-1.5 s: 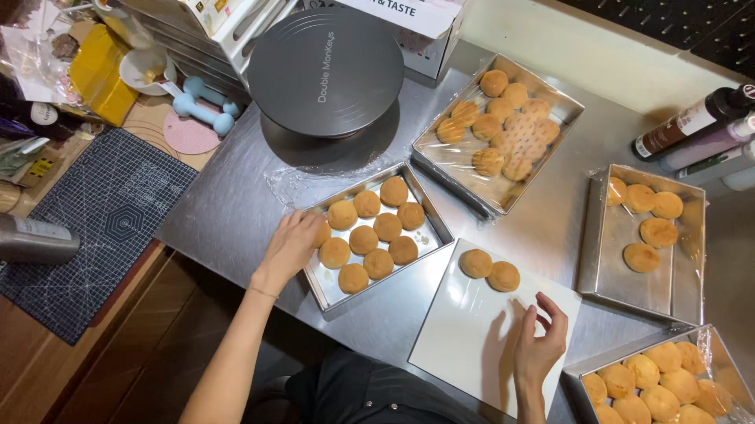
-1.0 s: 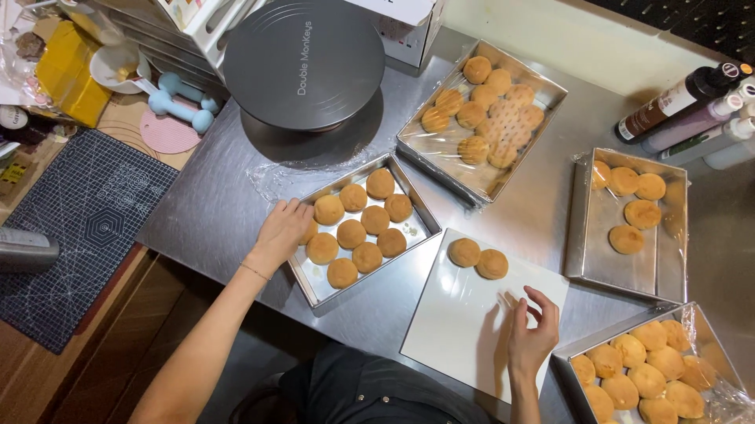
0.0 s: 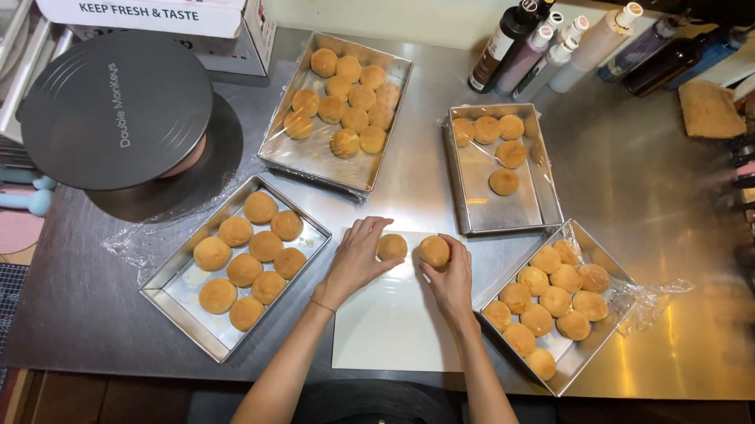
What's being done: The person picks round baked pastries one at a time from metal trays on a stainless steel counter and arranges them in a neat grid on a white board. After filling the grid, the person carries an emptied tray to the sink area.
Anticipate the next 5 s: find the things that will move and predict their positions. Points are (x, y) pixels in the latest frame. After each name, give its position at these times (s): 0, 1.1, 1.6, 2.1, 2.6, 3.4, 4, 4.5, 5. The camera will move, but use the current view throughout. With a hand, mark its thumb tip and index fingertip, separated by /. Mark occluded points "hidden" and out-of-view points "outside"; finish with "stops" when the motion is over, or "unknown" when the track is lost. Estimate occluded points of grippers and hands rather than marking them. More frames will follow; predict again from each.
round golden pastry: (434, 251) (419, 249) stops
round golden pastry: (245, 313) (245, 313) (245, 313) (245, 313) (245, 313) (247, 309) (396, 266) (443, 250) (445, 250)
left hand: (401, 262)/(389, 221) (366, 263)/(362, 226) (394, 261)/(397, 232) (396, 266)/(399, 232) (224, 297)/(212, 274) (246, 327)/(250, 288) (405, 285)/(395, 246) (402, 268)/(399, 234) (420, 269)/(416, 228)
right hand: (420, 262)/(440, 235) (412, 267)/(431, 230) (410, 268)/(433, 234) (412, 266)/(428, 235) (432, 264)/(441, 244) (435, 268)/(437, 252) (393, 292)/(411, 247) (433, 265)/(451, 237) (431, 263)/(464, 233)

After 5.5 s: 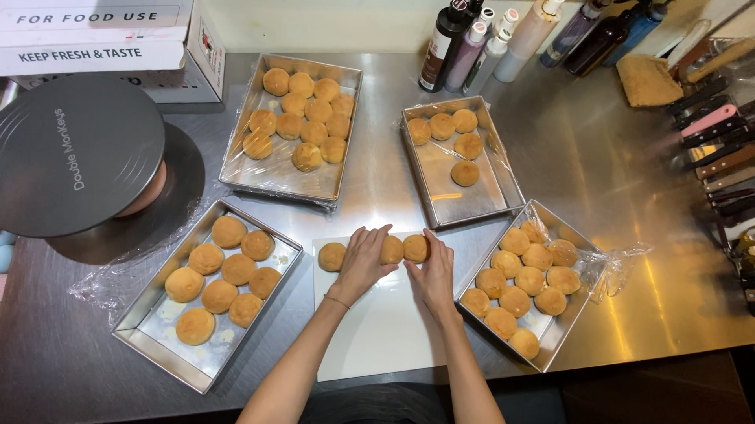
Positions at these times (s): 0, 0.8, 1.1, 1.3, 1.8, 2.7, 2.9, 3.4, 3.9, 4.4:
round golden pastry: (514, 302) (514, 302) (514, 302) (514, 302) (514, 302) (532, 297) (450, 285) (338, 285) (338, 280) hidden
left hand: (395, 268)/(389, 225) (333, 269)/(319, 255) (330, 271)/(317, 257) (332, 272)/(318, 255) (336, 299)/(321, 276) (335, 297)/(324, 276) (330, 300)/(326, 282) (322, 296)/(322, 282) (324, 295)/(319, 280) (352, 264)/(332, 237)
right hand: (406, 264)/(426, 229) (416, 259)/(432, 237) (407, 261)/(428, 229) (407, 262)/(426, 229) (536, 304)/(555, 296) (509, 296)/(552, 288) (433, 290)/(458, 268) (338, 303)/(350, 273) (351, 296)/(354, 271) (356, 270)/(359, 234)

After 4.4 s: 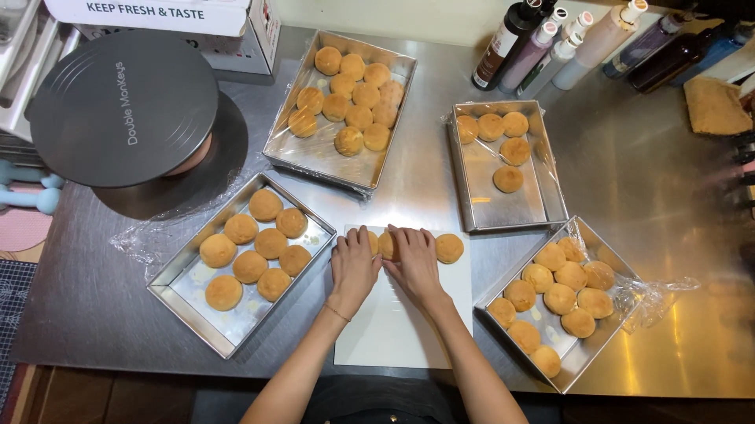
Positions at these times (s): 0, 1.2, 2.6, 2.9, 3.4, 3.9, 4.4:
round golden pastry: (578, 323) (578, 323) (578, 325) (571, 319) (492, 298) (388, 273) (388, 271)
left hand: (379, 257)/(363, 227) (420, 265)/(426, 230) (357, 298)/(337, 269) (352, 295)/(333, 270) (371, 291)/(351, 253) (369, 290)/(346, 254) (379, 299)/(371, 264)
right hand: (384, 264)/(391, 228) (437, 260)/(456, 232) (560, 324)/(599, 313) (552, 326)/(602, 305) (475, 307)/(501, 285) (385, 290)/(402, 263) (400, 293)/(403, 268)

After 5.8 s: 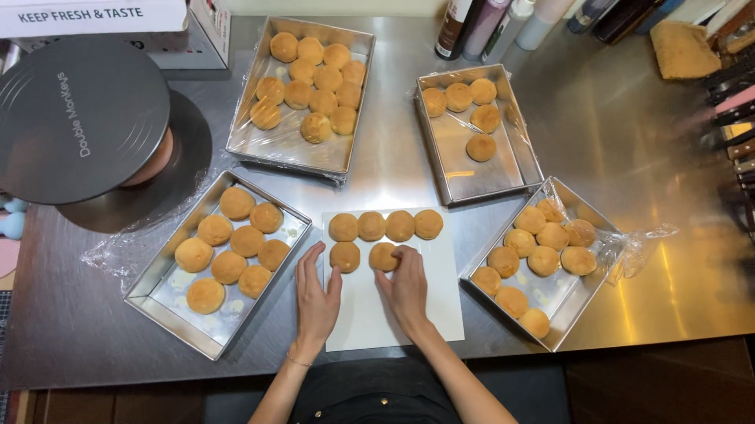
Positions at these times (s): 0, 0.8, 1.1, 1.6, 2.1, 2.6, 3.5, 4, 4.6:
round golden pastry: (534, 323) (534, 323) (534, 323) (528, 324) (534, 320) (430, 279) (403, 279) (397, 284) (398, 285)
left hand: (337, 270)/(320, 246) (409, 301)/(414, 273) (407, 306)/(412, 268) (378, 291)/(379, 263) (362, 284)/(358, 261) (349, 277)/(340, 254) (389, 300)/(385, 274) (385, 301)/(383, 276) (400, 312)/(401, 281)
right hand: (378, 271)/(395, 251) (416, 286)/(432, 258) (546, 315)/(563, 295) (535, 341)/(528, 306) (536, 336)/(535, 307) (416, 302)/(413, 266) (423, 290)/(420, 273) (420, 296)/(416, 278) (516, 289)/(531, 280)

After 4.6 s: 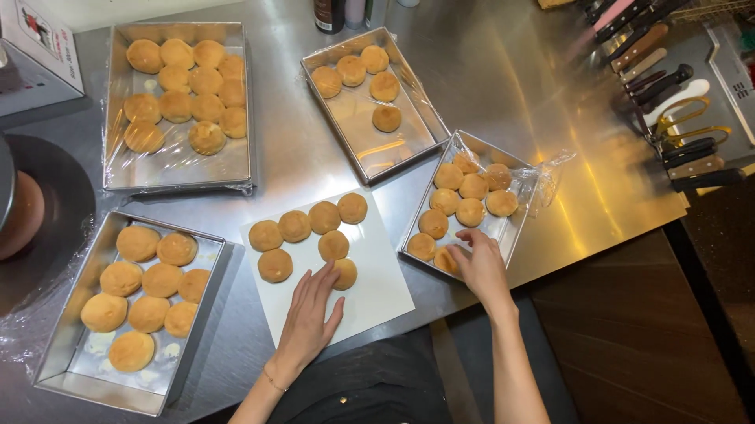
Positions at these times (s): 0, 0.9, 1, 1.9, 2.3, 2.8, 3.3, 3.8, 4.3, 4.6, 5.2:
round golden pastry: (421, 246) (413, 225) (379, 231) (301, 251) (296, 253) (294, 252) (302, 256) stops
left hand: (343, 301)/(336, 271) (316, 291)/(306, 265) (321, 284)/(313, 260) (296, 276)/(282, 248) (284, 273)/(252, 248) (306, 271)/(291, 246) (276, 272)/(255, 256) (265, 231)/(252, 217) (264, 266)/(247, 248) (273, 287)/(244, 266) (283, 295)/(251, 272)
right hand: (451, 244)/(463, 232) (400, 229)/(428, 208) (376, 227)/(388, 219) (313, 264)/(306, 232) (300, 269)/(297, 233) (340, 248)/(345, 230) (344, 243)/(347, 228) (313, 226)/(305, 205) (289, 229)/(285, 220) (422, 222)/(426, 208) (465, 225)/(488, 195)

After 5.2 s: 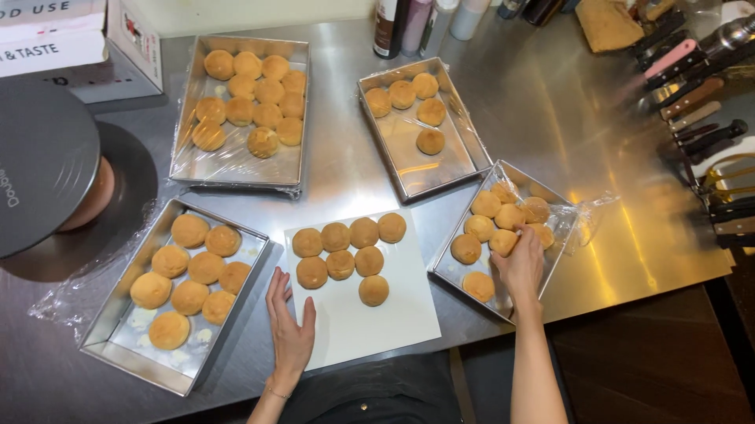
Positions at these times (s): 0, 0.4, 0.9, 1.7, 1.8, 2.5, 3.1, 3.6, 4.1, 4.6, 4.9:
round golden pastry: (504, 243) (450, 257) (398, 250) (390, 257) stops
round golden pastry: (540, 237) (540, 237) (540, 237) (540, 237) (540, 237) (540, 237) (540, 237) (540, 237) (540, 237) (527, 233) (522, 230)
left hand: (310, 300)/(284, 274) (317, 298)/(294, 270) (315, 298)/(295, 272) (305, 299)/(289, 275) (306, 299)/(289, 274) (306, 299)/(292, 275) (307, 298)/(292, 275) (310, 299)/(296, 275) (313, 297)/(299, 272) (309, 301)/(296, 285) (304, 302)/(289, 286)
right hand: (493, 253)/(519, 226) (440, 265)/(451, 251) (384, 251)/(411, 242) (390, 272)/(403, 240) (390, 272)/(399, 240) (396, 294)/(396, 266) (401, 295)/(400, 266) (490, 310)/(499, 297) (527, 290)/(529, 282) (515, 244)/(545, 222) (509, 243)/(538, 216)

